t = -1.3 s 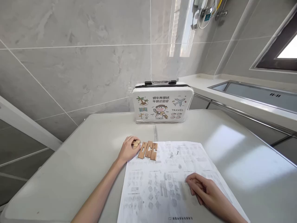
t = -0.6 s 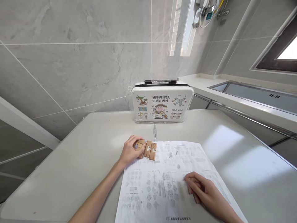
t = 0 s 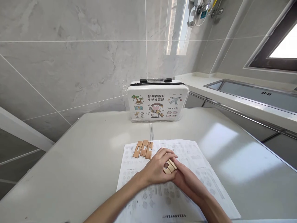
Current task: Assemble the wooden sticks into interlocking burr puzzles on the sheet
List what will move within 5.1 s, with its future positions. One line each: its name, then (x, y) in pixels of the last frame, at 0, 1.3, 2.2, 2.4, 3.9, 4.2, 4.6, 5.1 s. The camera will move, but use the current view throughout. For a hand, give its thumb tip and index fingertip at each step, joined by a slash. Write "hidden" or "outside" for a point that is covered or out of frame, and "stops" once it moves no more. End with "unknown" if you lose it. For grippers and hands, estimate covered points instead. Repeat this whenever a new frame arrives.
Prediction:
light wooden burr puzzle blocks: (170, 167) (167, 153) (169, 154) (170, 156) (171, 157) (170, 156) (165, 150) (164, 149)
light notched wooden block: hidden (175, 149) (180, 145) (178, 148) (169, 156) (169, 155) (164, 149) (164, 148)
left hand: (175, 172)/(181, 160) (173, 163)/(168, 142) (173, 164)/(169, 142) (173, 165)/(171, 145) (176, 170)/(171, 150) (176, 169)/(170, 152) (172, 160)/(164, 148) (172, 157)/(165, 147)
right hand: (175, 156)/(165, 157) (174, 152)/(171, 149) (183, 148)/(176, 149) (182, 151)/(179, 154) (175, 149)/(175, 154) (175, 149)/(174, 154) (180, 146)/(180, 148) (174, 150)/(174, 148)

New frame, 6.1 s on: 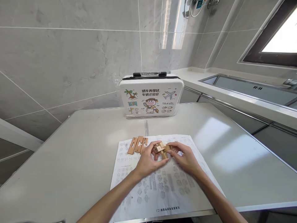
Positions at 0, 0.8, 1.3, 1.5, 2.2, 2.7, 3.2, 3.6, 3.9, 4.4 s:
light wooden burr puzzle blocks: (162, 150) (163, 151) (173, 138) (181, 136) (185, 136) stops
brown wooden slat with closed slot: (132, 146) (132, 146) (132, 146) (132, 146) (132, 146) (132, 146) hidden hidden hidden (150, 145)
brown notched wooden slat: (138, 144) (138, 144) (138, 144) (138, 144) (138, 144) hidden hidden hidden (156, 146) (157, 147)
brown notched wooden slat: (144, 144) (144, 144) (144, 144) (144, 144) (144, 144) (145, 143) (146, 143) (150, 144) (160, 151) (157, 155)
left hand: (169, 161)/(163, 143) (168, 161)/(165, 143) (167, 158)/(161, 140) (167, 158)/(162, 143) (167, 158)/(166, 149) (153, 147)/(154, 142) (152, 146)/(143, 135) (155, 149)/(149, 136) (156, 149)/(158, 142) (148, 141)/(145, 148)
right hand: (168, 151)/(166, 147) (168, 148)/(169, 156) (177, 138)/(178, 146) (181, 137)/(183, 142) (186, 137)/(188, 138) (175, 140)/(178, 145) (174, 141)/(177, 145) (174, 141)/(176, 145) (170, 143)/(172, 147) (163, 154)/(162, 149)

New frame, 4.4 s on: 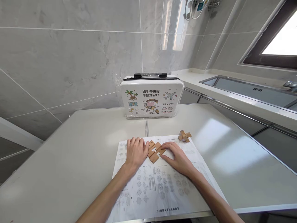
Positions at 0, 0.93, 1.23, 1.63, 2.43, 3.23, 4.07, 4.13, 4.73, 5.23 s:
brown wooden slat with closed slot: (150, 145) (148, 137) (152, 138) (157, 139) (159, 140) (162, 143) (164, 146) (164, 146) (167, 141) (171, 138)
brown notched wooden slat: (157, 155) (158, 158) (161, 152) (167, 144) (168, 145) (165, 148) (162, 147) (162, 147) (168, 144) (171, 141)
right hand: (163, 155)/(162, 149) (161, 162)/(161, 156) (164, 153)/(166, 157) (168, 146)/(168, 151) (168, 146)/(169, 151) (166, 150)/(168, 157) (165, 150)/(165, 158) (165, 150)/(165, 158) (170, 143)/(167, 150) (173, 140)/(169, 146)

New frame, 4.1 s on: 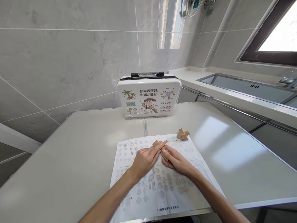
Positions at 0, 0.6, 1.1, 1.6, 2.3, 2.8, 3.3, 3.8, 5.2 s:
brown wooden slat with closed slot: (162, 146) (165, 141) (168, 137) (169, 137) (169, 137) (166, 140) (165, 142) (165, 143) (164, 148)
brown notched wooden slat: hidden (153, 149) (155, 148) (157, 145) (148, 142) (155, 141) (160, 145) (160, 145) (164, 146)
brown notched wooden slat: (160, 147) (166, 143) (169, 141) (170, 140) (170, 139) (168, 143) (167, 150) stops
left hand: (159, 153)/(165, 143) (155, 151)/(154, 141) (156, 149)/(151, 151) (155, 145)/(153, 149) (148, 137)/(150, 143) (154, 142)/(157, 142) (157, 145)/(163, 143) (156, 144)/(159, 139) (158, 148)/(159, 146)
right hand: (163, 150)/(164, 157) (168, 142)/(166, 150) (171, 139)/(167, 145) (172, 139)/(168, 144) (173, 139)/(168, 144) (170, 141)/(168, 147) (167, 144)/(168, 153) (167, 146)/(168, 154) (170, 158)/(171, 167)

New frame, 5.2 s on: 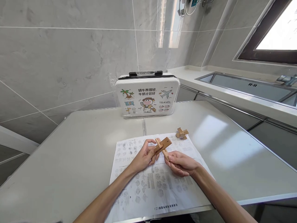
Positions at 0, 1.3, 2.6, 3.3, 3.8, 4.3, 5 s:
brown wooden slat with closed slot: (162, 147) (169, 136) (173, 135) stops
brown notched wooden slat: (162, 146) (169, 136) (173, 135) stops
brown notched wooden slat: (163, 149) (169, 137) (173, 135) stops
left hand: (156, 147)/(157, 145) (156, 145)/(155, 142) (157, 147)/(157, 144) (156, 145)/(156, 145) (135, 133)/(135, 134) (136, 136)/(137, 138) (136, 137)/(138, 139)
right hand: (168, 157)/(170, 166) (170, 139)/(169, 144) (167, 143)/(168, 147) (164, 146)/(166, 150) (165, 144)/(167, 149) (163, 148)/(165, 152) (177, 141)/(182, 150)

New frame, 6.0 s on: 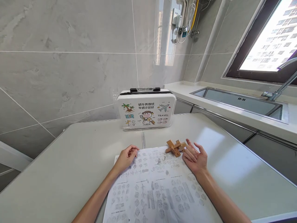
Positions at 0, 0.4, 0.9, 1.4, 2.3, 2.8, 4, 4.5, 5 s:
light wooden burr puzzle blocks: (181, 146) (181, 146) (181, 146) (185, 144) (154, 154) (146, 161) (142, 159) (145, 159) (146, 159)
left hand: (138, 150)/(139, 152) (138, 150)/(139, 152) (138, 150)/(139, 152) (138, 150)/(139, 152) (141, 152)/(143, 153) (149, 170)/(151, 155) (149, 169)/(143, 153) (150, 170)/(145, 146) (148, 169)/(147, 150)
right hand: (193, 144)/(189, 140) (192, 144)/(185, 138) (189, 145)/(187, 141) (195, 143)/(194, 143) (163, 151)/(165, 158) (153, 158)/(153, 164) (148, 160)/(146, 162) (151, 154)/(152, 162) (152, 153)/(148, 161)

